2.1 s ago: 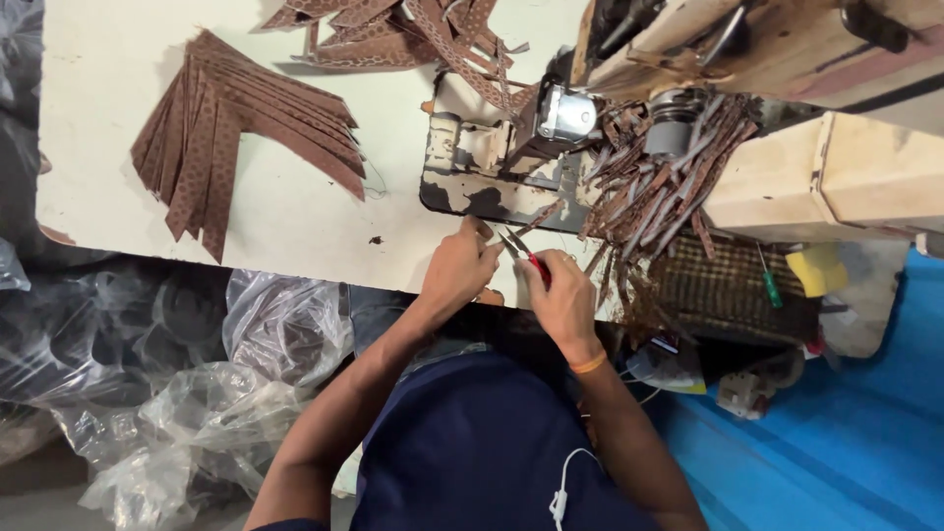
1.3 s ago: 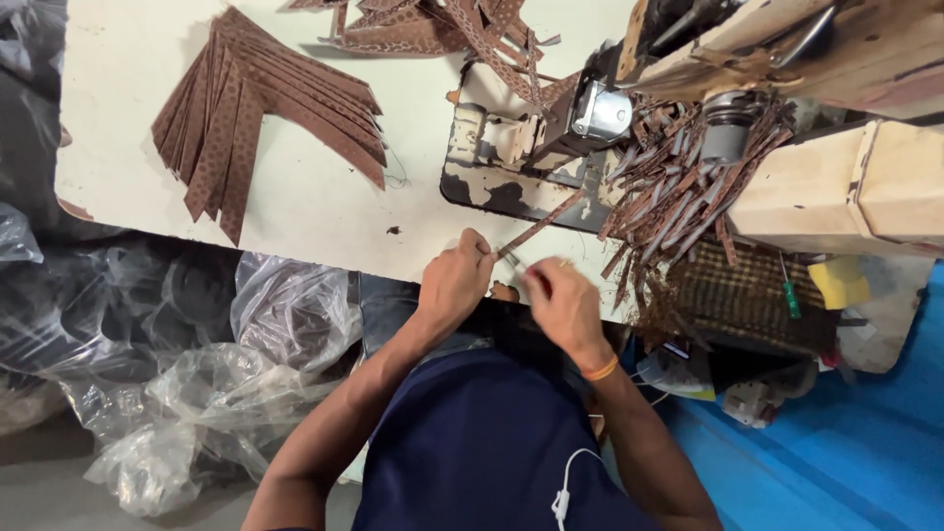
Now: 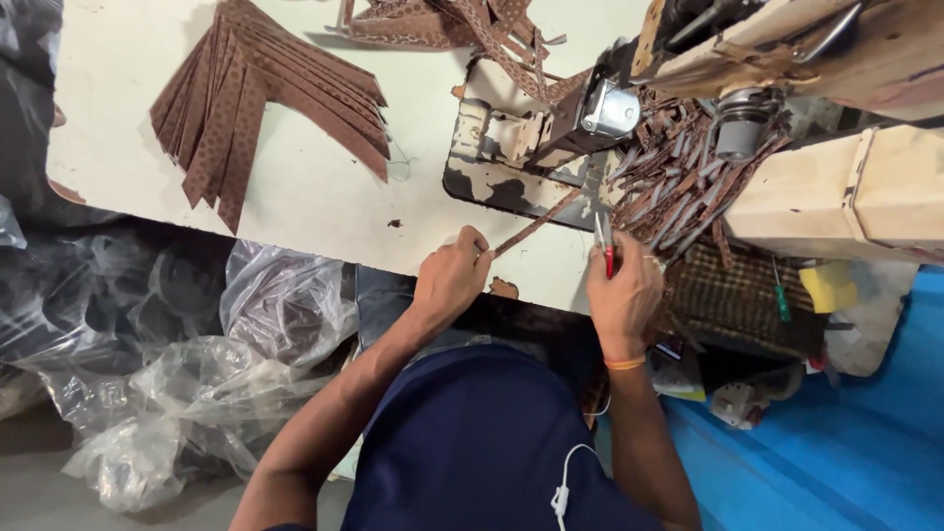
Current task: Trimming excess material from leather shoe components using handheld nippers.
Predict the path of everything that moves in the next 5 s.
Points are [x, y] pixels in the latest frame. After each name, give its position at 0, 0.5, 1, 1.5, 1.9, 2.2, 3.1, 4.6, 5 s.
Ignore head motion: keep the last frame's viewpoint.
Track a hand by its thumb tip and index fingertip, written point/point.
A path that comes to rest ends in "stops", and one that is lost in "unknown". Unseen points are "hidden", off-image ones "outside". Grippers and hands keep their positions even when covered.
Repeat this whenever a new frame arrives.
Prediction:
thin brown leather strip: [531, 227] [525, 237] [533, 228] [530, 230] [527, 228] [528, 224] [550, 247] [544, 239] [540, 236]
V-shaped brown leather piece: [254, 77] [254, 77] [254, 77] [254, 77] [254, 77] [254, 77] [276, 94] [547, 251] [543, 250]
left hand: [490, 254]/[476, 246] [488, 255]/[478, 249] [490, 254]/[477, 246] [487, 255]/[476, 250] [490, 251]/[477, 245] [484, 250]/[473, 242] [283, 107]/[264, 101] [536, 251]/[544, 239] [535, 244]/[542, 243]
right hand: [594, 250]/[613, 239] [546, 225]/[546, 229] [507, 264]/[506, 250] [581, 221]/[577, 234] [510, 243]/[512, 235] [565, 225]/[559, 234] [557, 257]/[556, 238] [551, 263]/[538, 251] [537, 269]/[537, 233]

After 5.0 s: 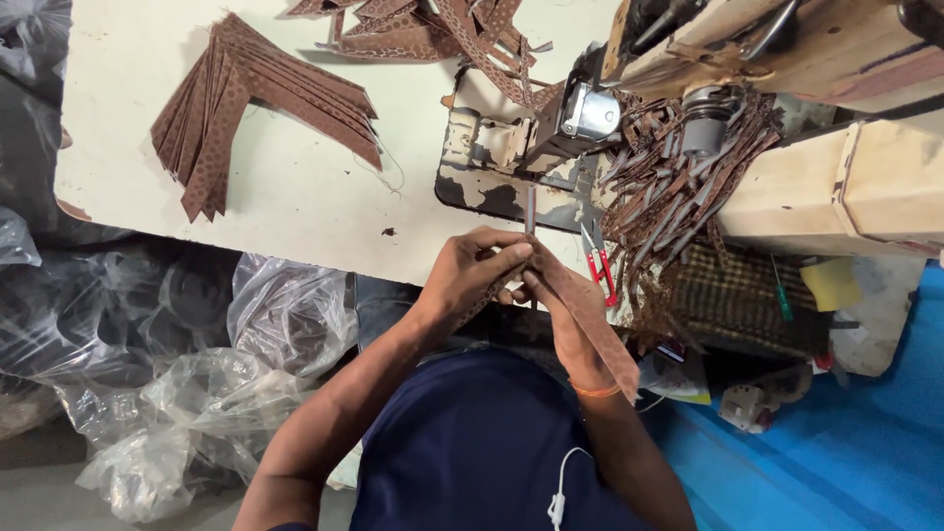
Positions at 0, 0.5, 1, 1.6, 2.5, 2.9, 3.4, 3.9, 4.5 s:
thin brown leather strip: [531, 240] [547, 239] [559, 253] [556, 264] [560, 255] [551, 205] [549, 162] [547, 146] [561, 133]
V-shaped brown leather piece: [534, 254] [539, 271] [552, 287] [546, 299] [553, 292] [545, 251] [575, 122] [571, 103] [584, 87]
left hand: [525, 249]/[533, 247] [529, 258]/[537, 248] [538, 291]/[544, 272] [537, 296]/[532, 282] [538, 286]/[529, 278] [536, 239]/[521, 217] [575, 132]/[557, 107] [564, 109]/[553, 93] [568, 110]/[556, 69]
right hand: [529, 274]/[528, 237] [552, 276]/[546, 264] [555, 266]/[554, 254] [556, 259]/[569, 246] [567, 234]/[582, 223] [556, 260]/[556, 249] [570, 176]/[591, 136] [571, 143]/[585, 110] [585, 118]/[605, 76]

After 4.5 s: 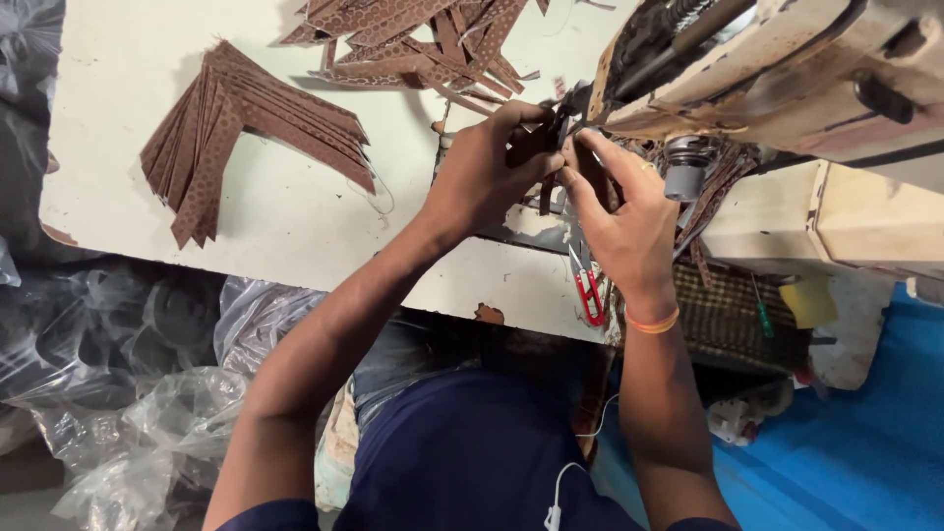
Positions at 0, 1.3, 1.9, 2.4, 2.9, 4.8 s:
red-handled thread nippers: [587, 288] hidden [546, 311] [521, 251] [521, 255] [552, 243]
thin brown leather strip: [547, 189] [512, 116] [511, 120] [511, 120] [508, 106] hidden
V-shaped brown leather piece: [568, 145] [555, 156] [561, 146] [561, 146] [566, 144] [563, 75]
thin brown leather strip: hidden hidden [472, 140] [409, 148] hidden hidden
left hand: [553, 158]/[542, 119] [555, 186]/[547, 139] [473, 159]/[460, 130] [400, 166]/[402, 151] [542, 145]/[549, 137] [561, 71]/[560, 88]
right hand: [570, 171]/[587, 133] [580, 294]/[603, 271] [547, 285]/[531, 289] [526, 215]/[503, 229] [515, 262]/[518, 257] unknown

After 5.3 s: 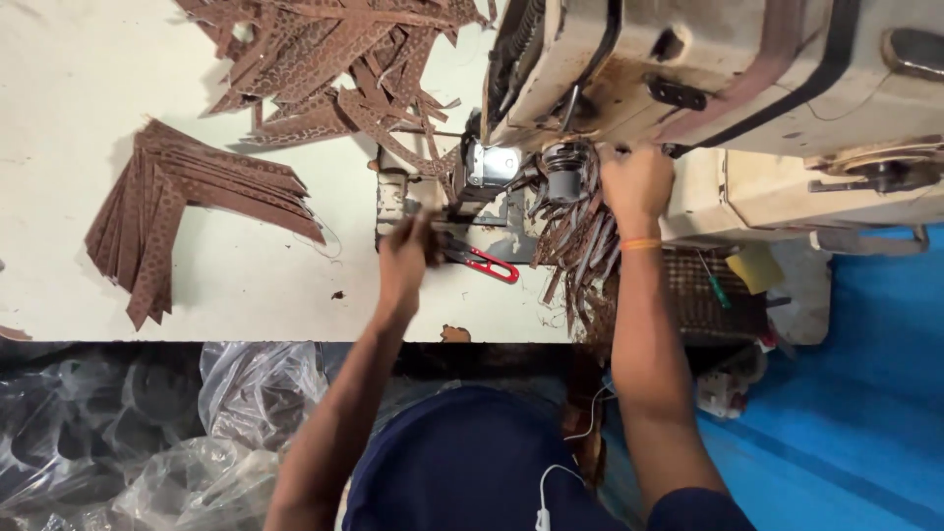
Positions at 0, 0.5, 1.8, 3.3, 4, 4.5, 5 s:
red-handled thread nippers: [482, 263] [482, 263] [458, 303] [443, 338] [516, 305] [509, 301] [503, 296]
thin brown leather strip: [429, 236] [525, 271] [432, 299] [435, 306] [438, 304] [430, 308] [425, 308]
V-shaped brown leather piece: [174, 178] [174, 178] [174, 178] [174, 178] [174, 178] [174, 178] [187, 195]
left hand: [424, 215]/[442, 218] [519, 253]/[524, 237] [402, 343]/[414, 308] [403, 350]/[413, 314] [402, 349]/[414, 313] [397, 349]/[414, 317] [199, 217]/[174, 212]
right hand: [610, 144]/[622, 154] [533, 269]/[530, 263] [462, 306]/[473, 301] [455, 331]/[464, 325] [516, 308]/[527, 300] [475, 286]/[473, 284] [433, 330]/[427, 321]

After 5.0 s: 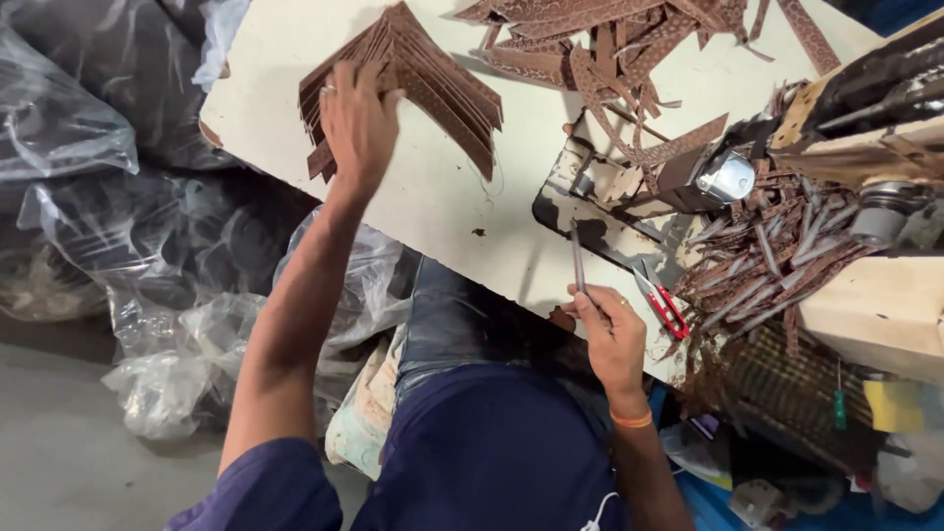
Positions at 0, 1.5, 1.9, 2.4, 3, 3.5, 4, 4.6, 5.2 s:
thin brown leather strip: [578, 273] [693, 279] [633, 311] [607, 279] [603, 276] [607, 280] [634, 302] [637, 299] [645, 308]
V-shaped brown leather piece: [392, 71] [572, 268] [562, 255] [615, 275] [619, 265] [621, 260] [628, 316] [631, 325] [635, 339]
left hand: [401, 95]/[385, 80] [552, 269]/[553, 273] [544, 256]/[550, 260] [598, 280]/[601, 278] [599, 262]/[603, 263] [600, 260]/[604, 259] [604, 309]/[613, 302] [606, 328]/[611, 310] [615, 340]/[604, 324]
right hand: [579, 297]/[573, 286] [659, 295]/[655, 297] [628, 303]/[631, 283] [593, 322]/[593, 296] [586, 328]/[589, 306] [610, 335]/[611, 320] [632, 304]/[631, 299] [632, 307]/[638, 300] [645, 298]/[666, 302]

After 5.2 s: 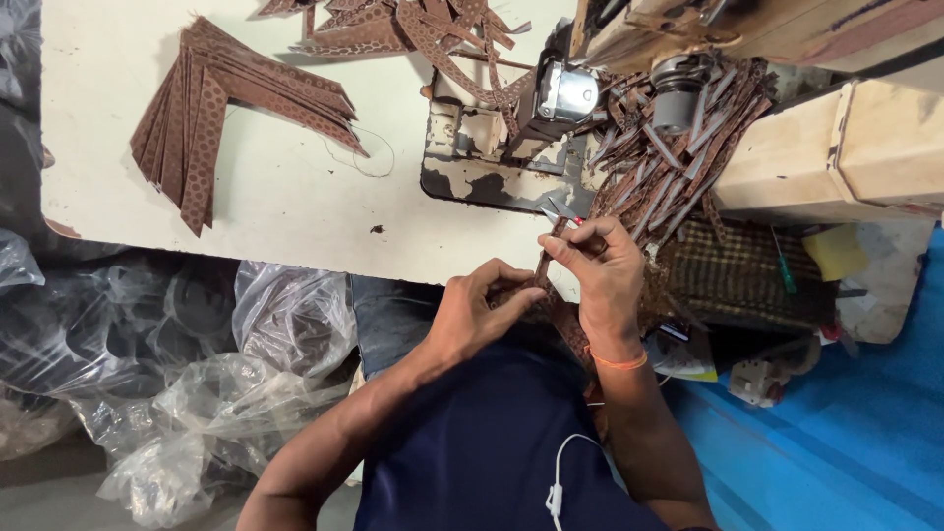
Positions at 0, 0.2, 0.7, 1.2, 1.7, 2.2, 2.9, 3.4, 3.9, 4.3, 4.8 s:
red-handled thread nippers: [571, 221] [571, 221] [571, 221] [571, 221] [571, 221] [571, 221] [571, 221] [580, 240] [513, 213] [514, 200] [542, 212]
thin brown leather strip: [547, 254] [546, 254] [523, 225] [527, 205] [514, 158] [528, 151] [490, 89] [494, 99] [487, 87] [487, 87] hidden
V-shaped brown leather piece: [541, 291] [543, 292] [528, 256] [556, 137] [541, 99] [545, 83] [537, 97] [544, 92] stops
thin brown leather strip: hidden hidden hidden hidden hidden hidden hidden hidden [428, 156] [350, 156] hidden
left hand: [537, 294]/[526, 280] [535, 291]/[529, 280] [516, 255]/[507, 240] [556, 146]/[536, 111] [538, 95]/[530, 80] [531, 93]/[526, 53] [565, 161]/[513, 91] [474, 139]/[467, 118] [433, 170]/[430, 161] [357, 163]/[345, 154] [531, 108]/[543, 98]
right hand: [550, 243]/[570, 239] [551, 240]/[570, 236] [531, 273]/[534, 257] [560, 183]/[572, 111] [542, 134]/[554, 81] [543, 108]/[563, 62] [612, 196]/[621, 178] [593, 227]/[590, 227] [518, 165]/[496, 192] [517, 193]/[507, 211] [528, 220]/[548, 208]

